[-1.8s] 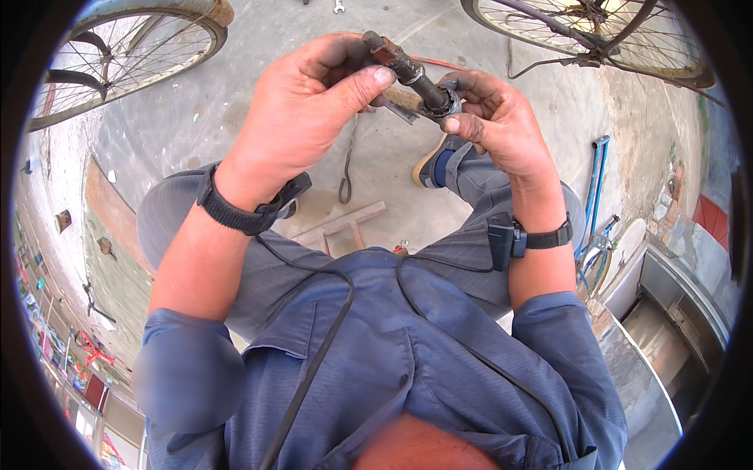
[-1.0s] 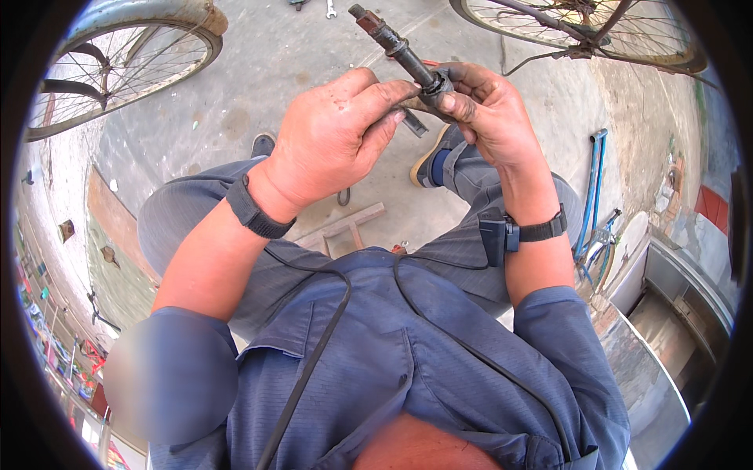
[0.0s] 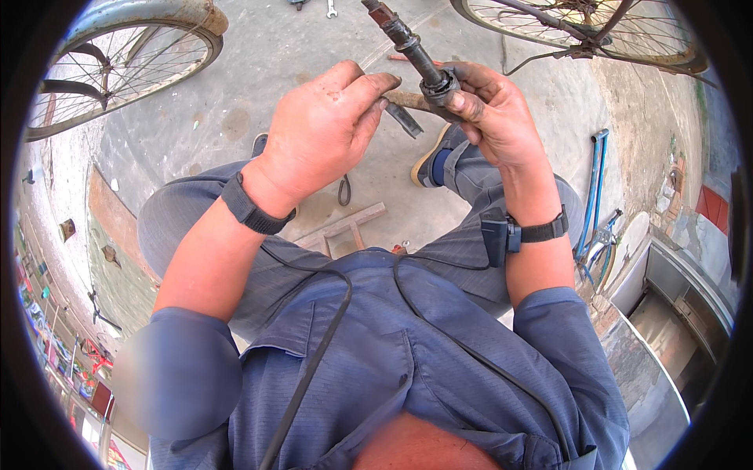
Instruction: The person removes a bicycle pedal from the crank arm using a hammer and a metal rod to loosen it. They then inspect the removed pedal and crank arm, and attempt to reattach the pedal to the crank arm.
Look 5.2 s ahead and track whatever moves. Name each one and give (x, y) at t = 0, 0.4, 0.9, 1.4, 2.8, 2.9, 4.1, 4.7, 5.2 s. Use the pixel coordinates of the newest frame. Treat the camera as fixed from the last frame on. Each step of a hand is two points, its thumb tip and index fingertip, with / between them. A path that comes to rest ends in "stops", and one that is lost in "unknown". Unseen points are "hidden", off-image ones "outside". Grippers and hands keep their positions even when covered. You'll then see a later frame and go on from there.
rusty crank arm with axle and pedal: (420, 102) (417, 97) (418, 96) (418, 105) (411, 115) (412, 118) (421, 97) (426, 94) (437, 84)
left hand: (372, 105)/(392, 84) (352, 68)/(351, 58) (354, 66)/(344, 54) (403, 104)/(411, 81) (406, 126)/(418, 93) (408, 129)/(420, 95) (338, 70)/(332, 49) (372, 97)/(349, 70) (371, 86)/(359, 61)
right hand: (445, 97)/(432, 68) (451, 94)/(436, 68) (453, 92)/(439, 67) (443, 103)/(427, 68) (434, 134)/(418, 97) (434, 135)/(417, 98) (453, 99)/(438, 68) (501, 93)/(459, 63) (563, 101)/(512, 52)

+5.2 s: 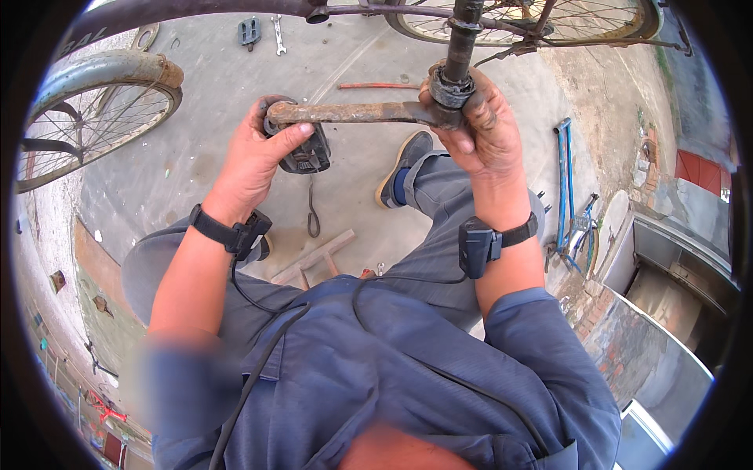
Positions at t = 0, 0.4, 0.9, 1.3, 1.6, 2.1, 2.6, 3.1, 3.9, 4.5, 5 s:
rusty crank arm with axle and pedal: (365, 113) (357, 99) (355, 98) (355, 105) (355, 106) (356, 103) (352, 103) stops
left hand: (308, 125)/(297, 102) (277, 128)/(256, 95) (279, 133)/(256, 101) (272, 139)/(253, 98) (269, 140)/(251, 96) (276, 137)/(256, 101) (271, 139)/(253, 104) (265, 132)/(253, 105) (271, 130)/(264, 109) stops
right hand: (485, 104)/(432, 67) (472, 94)/(447, 55) (456, 90)/(458, 48) (487, 98)/(445, 58) (492, 97)/(437, 62) (456, 95)/(463, 58) (471, 80)/(439, 56) (459, 73)/(421, 59) stops

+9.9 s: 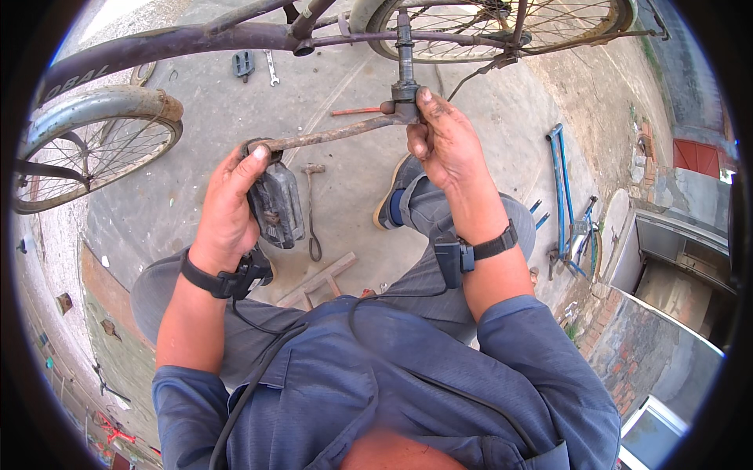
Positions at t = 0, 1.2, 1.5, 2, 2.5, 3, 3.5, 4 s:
rusty crank arm with axle and pedal: (333, 134) (289, 139) (286, 130) (283, 114) (280, 103) stops
left hand: (256, 147)/(273, 147) (246, 149)/(255, 160) (247, 140)/(255, 151) (243, 124)/(253, 131) (241, 114)/(249, 118) stops
right hand: (426, 87)/(399, 98) (327, 96)/(325, 110) (328, 89)/(324, 100) (326, 77)/(321, 87) (325, 67)/(320, 77) stops

